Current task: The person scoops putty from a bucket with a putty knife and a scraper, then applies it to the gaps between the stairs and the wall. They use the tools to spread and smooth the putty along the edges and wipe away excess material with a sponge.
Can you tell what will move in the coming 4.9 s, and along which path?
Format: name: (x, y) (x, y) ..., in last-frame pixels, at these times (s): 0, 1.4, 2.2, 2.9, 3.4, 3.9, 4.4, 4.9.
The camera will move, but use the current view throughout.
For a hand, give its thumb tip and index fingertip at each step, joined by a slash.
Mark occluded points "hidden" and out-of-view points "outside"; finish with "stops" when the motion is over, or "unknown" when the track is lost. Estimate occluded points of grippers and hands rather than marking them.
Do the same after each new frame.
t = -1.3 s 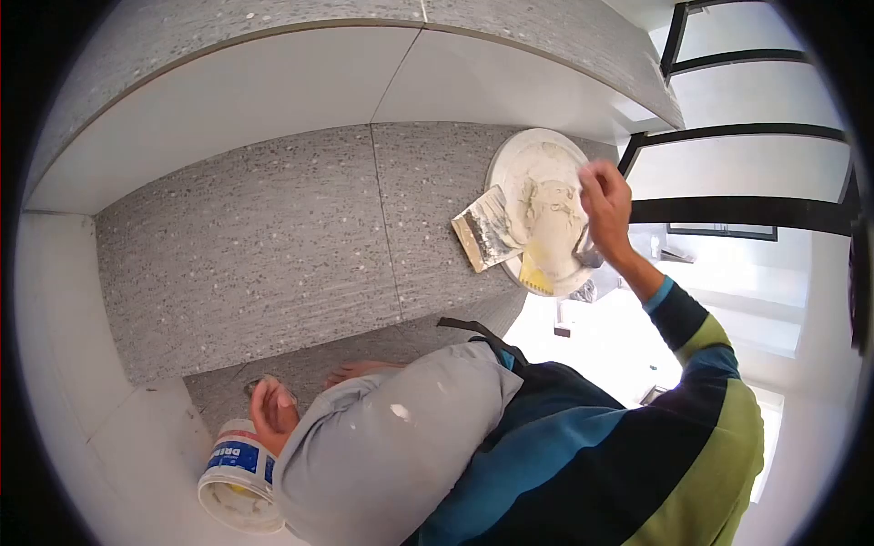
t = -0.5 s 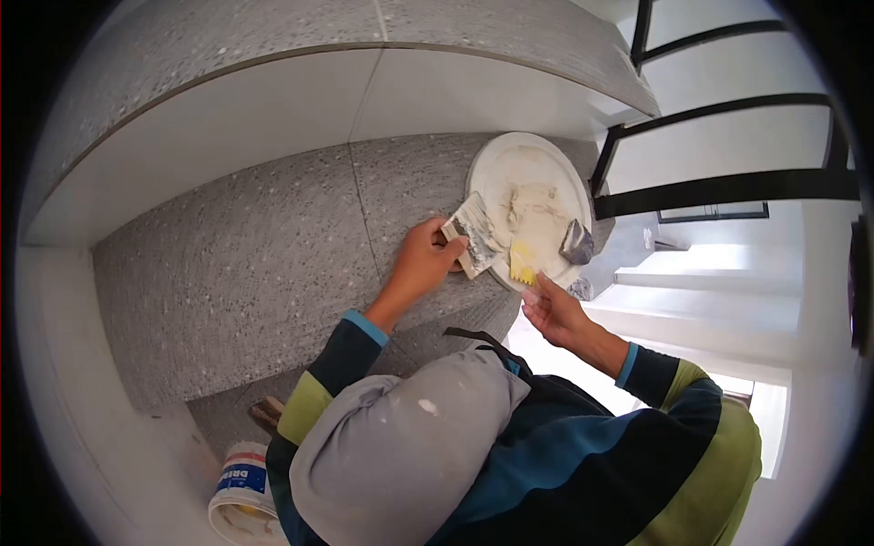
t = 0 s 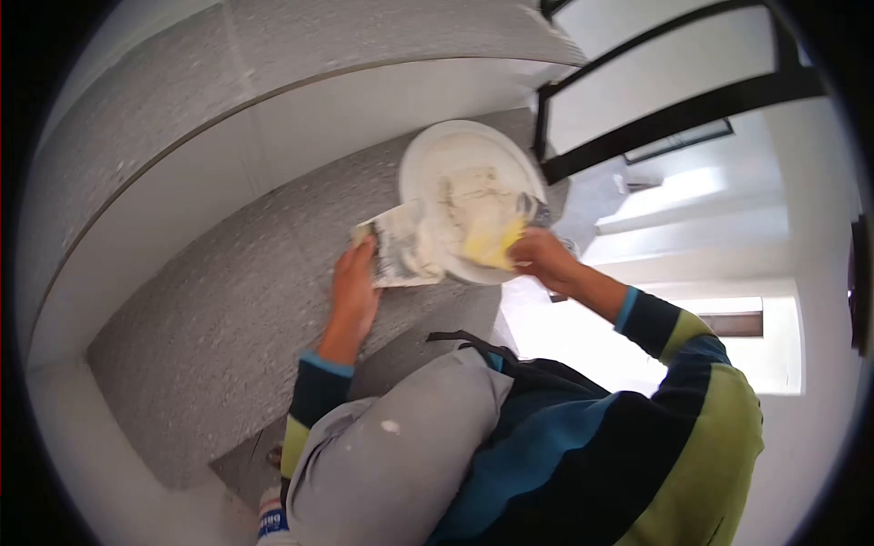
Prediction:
wide metal putty knife: (399, 246) (191, 487) outside outside outside outside outside outside
yellow plastic scraper: (492, 238) (199, 434) (202, 509) (161, 477) (212, 532) (164, 496) (156, 478) (202, 538)
left hand: (371, 234)/(385, 230) (228, 489)/(206, 491) outside outside outside outside outside outside
right hand: (512, 244)/(510, 242) (208, 420)/(191, 421) (201, 482)/(200, 524) (163, 469)/(157, 475) (194, 526)/(206, 541) (155, 491)/(161, 503) (148, 474)/(149, 473) (199, 534)/outside

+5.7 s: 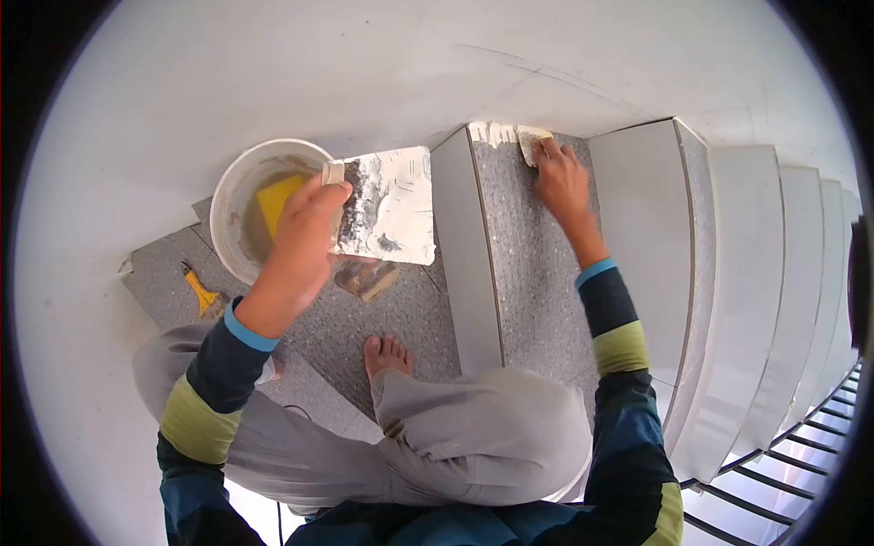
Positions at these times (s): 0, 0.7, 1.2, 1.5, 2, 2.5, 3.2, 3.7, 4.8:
wide metal putty knife: (382, 205) (411, 237) (408, 241) (373, 207) (376, 210) (366, 208) (403, 209) (412, 209) (372, 181)
yellow plastic scraper: (534, 143) (520, 174) (497, 250) (559, 178) (574, 152) (554, 138) (509, 187) (522, 234) (482, 192)
left hand: (342, 183)/(360, 172) (376, 216)/(394, 211) (380, 215)/(394, 207) (343, 186)/(361, 184) (335, 189)/(350, 178) (331, 194)/(342, 183) (363, 194)/(381, 189) (375, 183)/(397, 185) (331, 164)/(355, 155)
right hand: (547, 164)/(536, 150) (531, 190)/(520, 166) (519, 259)/(502, 231) (584, 194)/(570, 177) (591, 166)/(587, 163) (564, 149)/(566, 145) (517, 197)/(510, 191) (532, 247)/(522, 216) (511, 208)/(500, 195)

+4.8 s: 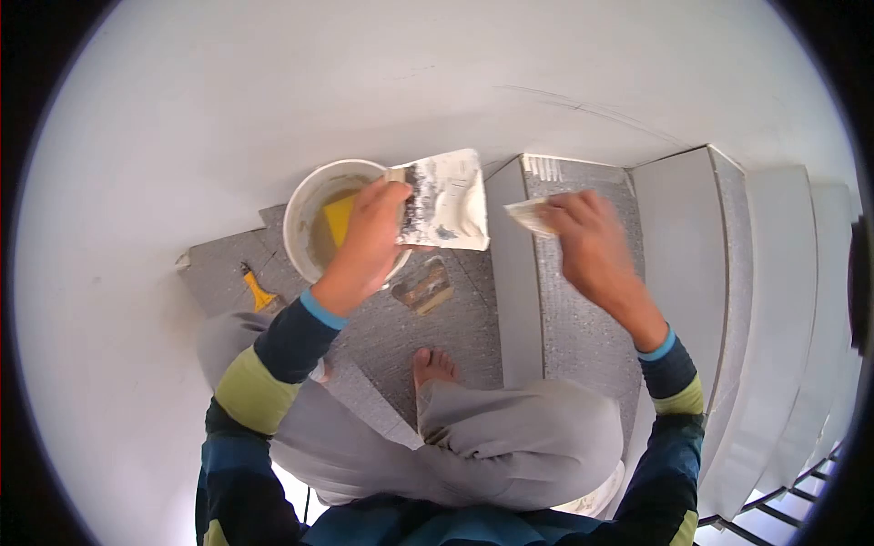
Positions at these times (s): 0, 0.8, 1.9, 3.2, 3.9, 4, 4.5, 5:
wide metal putty knife: (440, 201) (456, 196) (470, 218) (484, 228) (467, 205) (470, 208) (479, 216) (489, 222)
yellow plastic scraper: (534, 216) (626, 202) (621, 182) (552, 252) (644, 186) (653, 177) (641, 176) (561, 242)
left hand: (405, 183)/(425, 177) (430, 176)/(441, 170) (442, 195)/(455, 190) (465, 215)/(476, 200) (431, 176)/(447, 169) (441, 181)/(457, 177) (453, 186)/(465, 185) (462, 205)/(470, 203)
right hand: (559, 231)/(550, 219) (643, 224)/(637, 203) (632, 195)/(631, 189) (564, 279)/(554, 254) (651, 202)/(648, 184) (648, 195)/(646, 177) (638, 203)/(638, 200) (579, 264)/(562, 241)

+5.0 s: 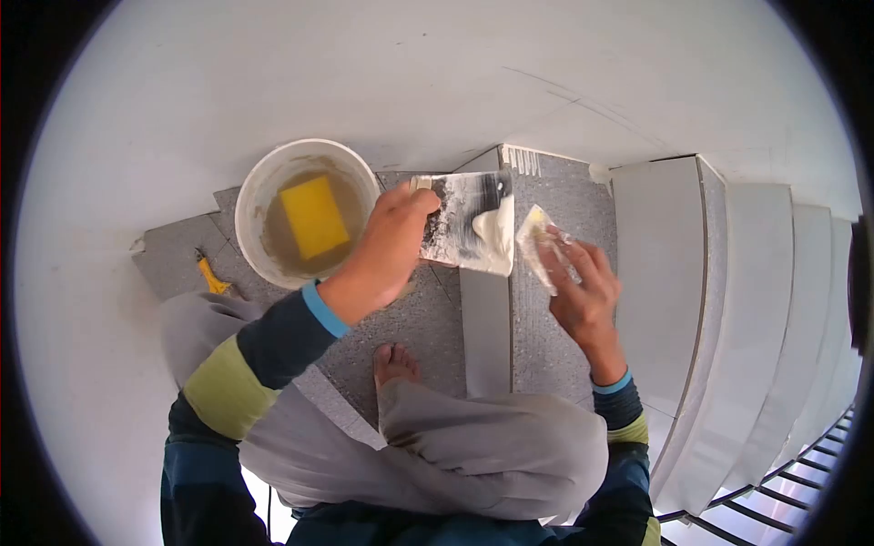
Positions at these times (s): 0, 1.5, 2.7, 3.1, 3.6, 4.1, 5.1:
wide metal putty knife: (466, 220) (463, 237) (501, 212) (508, 218) (457, 257) (443, 238) (465, 248)
yellow plastic scraper: (542, 246) (593, 234) (680, 186) (689, 171) (638, 430) (521, 504) (508, 276)
left hand: (436, 199)/(445, 197) (429, 210)/(445, 211) (482, 213)/(493, 191) (495, 218)/(496, 192) (459, 234)/(455, 215) (457, 211)/(444, 194) (444, 225)/(459, 223)
right hand: (559, 270)/(544, 246) (598, 255)/(594, 226) (681, 208)/(683, 183) (674, 198)/(678, 193) (639, 450)/(638, 446) (518, 516)/(519, 512) (517, 296)/(513, 275)

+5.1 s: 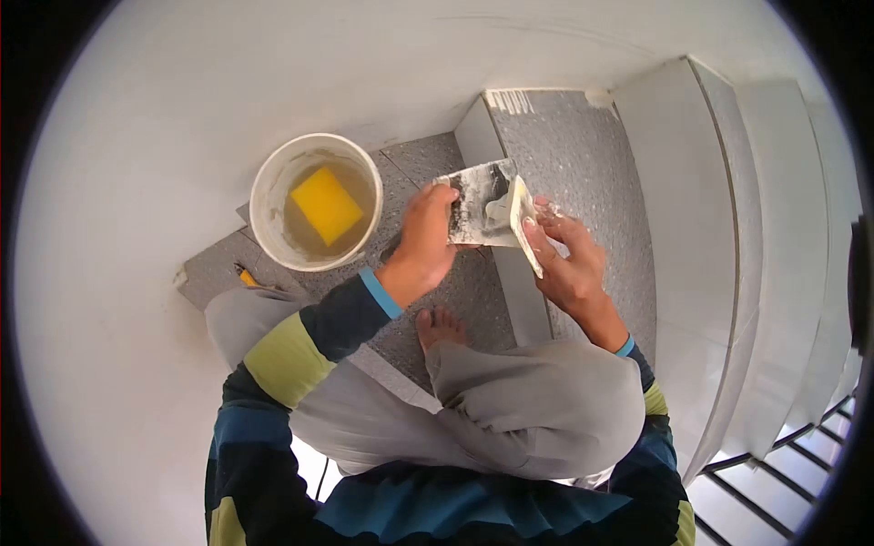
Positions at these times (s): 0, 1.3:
wide metal putty knife: (478, 205) (455, 183)
yellow plastic scraper: (524, 222) (683, 94)
left hand: (452, 188)/(466, 182) (419, 160)/(424, 141)
right hand: (539, 241)/(526, 221) (678, 116)/(680, 113)

